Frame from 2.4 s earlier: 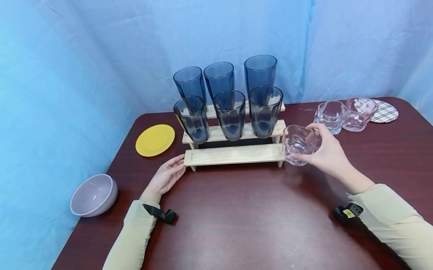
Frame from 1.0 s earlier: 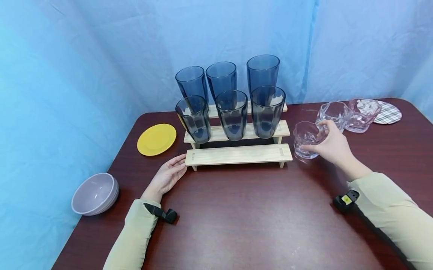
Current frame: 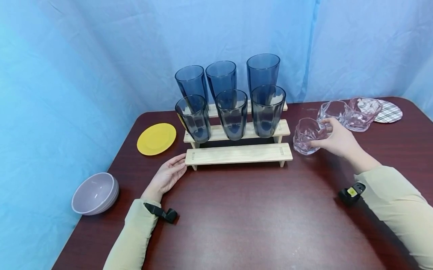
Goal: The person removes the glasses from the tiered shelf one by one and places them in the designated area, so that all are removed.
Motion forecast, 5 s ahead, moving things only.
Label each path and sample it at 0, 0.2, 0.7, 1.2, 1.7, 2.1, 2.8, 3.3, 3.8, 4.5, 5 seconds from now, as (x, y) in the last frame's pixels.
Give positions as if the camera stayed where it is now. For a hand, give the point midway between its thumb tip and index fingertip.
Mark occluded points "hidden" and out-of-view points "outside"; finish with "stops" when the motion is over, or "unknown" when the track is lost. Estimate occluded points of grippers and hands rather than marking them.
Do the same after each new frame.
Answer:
short pinkish clear glass: (309, 137) (309, 134) (306, 130) (307, 126) (306, 125) (306, 123) stops
right hand: (317, 131) (316, 130) (315, 127) (315, 122) (315, 123) (314, 123) (315, 119) (308, 109) (295, 101) (284, 97) (276, 100)

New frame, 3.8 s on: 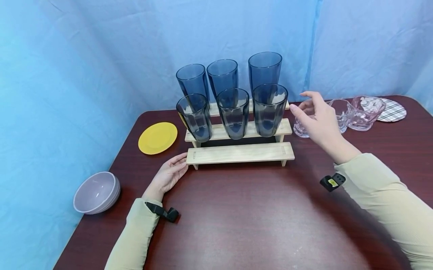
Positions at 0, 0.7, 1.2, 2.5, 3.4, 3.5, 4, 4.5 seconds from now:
tall smoky gray glass: (269, 110) (269, 110) (269, 110) (269, 110) (273, 111) (275, 111) (291, 115) (305, 121)
right hand: (297, 100) (286, 96) (278, 99) (275, 101) (278, 101) (280, 101) (297, 107) (312, 114)

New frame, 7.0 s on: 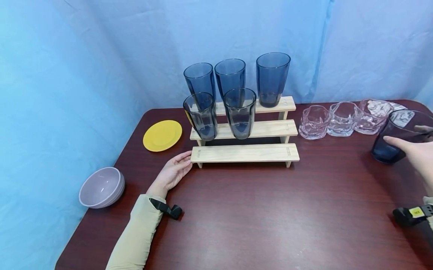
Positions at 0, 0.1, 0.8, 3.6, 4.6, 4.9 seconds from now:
tall smoky gray glass: (401, 136) (403, 135) (410, 133) (421, 126) (428, 126) (428, 126)
right hand: (405, 129) (407, 129) (420, 127) (428, 129) (346, 115) (319, 111)

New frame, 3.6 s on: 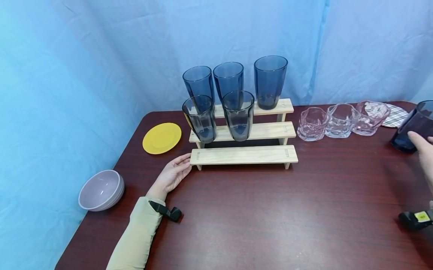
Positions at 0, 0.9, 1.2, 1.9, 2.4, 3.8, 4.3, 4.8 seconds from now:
right hand: (424, 130) (343, 116) (317, 113) (276, 109) (255, 111) (246, 110) stops

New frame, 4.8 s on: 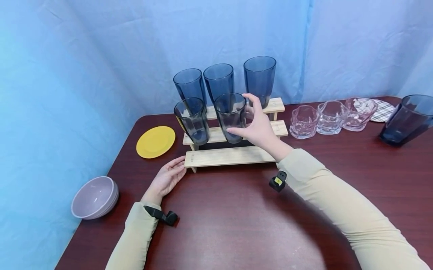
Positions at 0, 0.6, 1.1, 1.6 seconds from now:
tall smoky gray glass: (231, 118) (239, 120) (251, 120) (264, 123)
right hand: (239, 112) (247, 114) (259, 114) (272, 119)

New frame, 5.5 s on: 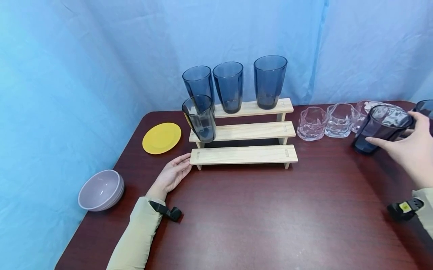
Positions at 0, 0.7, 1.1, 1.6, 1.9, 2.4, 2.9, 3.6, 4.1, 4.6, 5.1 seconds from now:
right hand: (391, 123) (396, 121) (395, 121) (398, 122) (400, 122) (407, 123) (384, 122) (327, 124) (288, 124) (259, 124) (234, 122)

